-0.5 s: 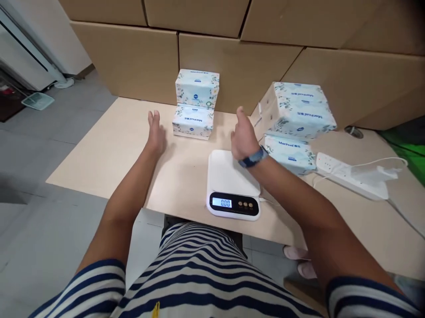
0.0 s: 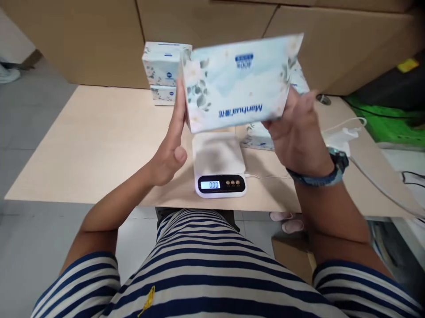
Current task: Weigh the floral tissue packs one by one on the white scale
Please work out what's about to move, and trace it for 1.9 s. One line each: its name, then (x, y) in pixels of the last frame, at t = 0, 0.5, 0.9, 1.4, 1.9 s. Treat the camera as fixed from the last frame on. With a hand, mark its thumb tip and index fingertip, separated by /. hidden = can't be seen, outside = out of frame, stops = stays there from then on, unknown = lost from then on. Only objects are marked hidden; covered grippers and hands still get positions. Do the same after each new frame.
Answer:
floral tissue pack: (239, 84) (229, 138) (233, 137) stops
left hand: (176, 112)/(178, 91) (205, 140)/(217, 129) (166, 115)/(180, 116) (181, 124)/(189, 122) (178, 128)/(184, 117)

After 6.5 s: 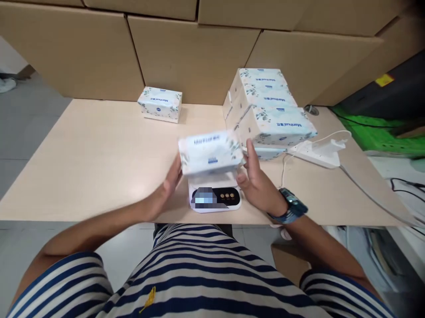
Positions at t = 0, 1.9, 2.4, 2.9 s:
floral tissue pack: (211, 154) (218, 150) (216, 151) (270, 164)
right hand: (240, 178)/(246, 135) (258, 159)/(243, 167) (358, 191)/(348, 164) (336, 222)/(348, 173)

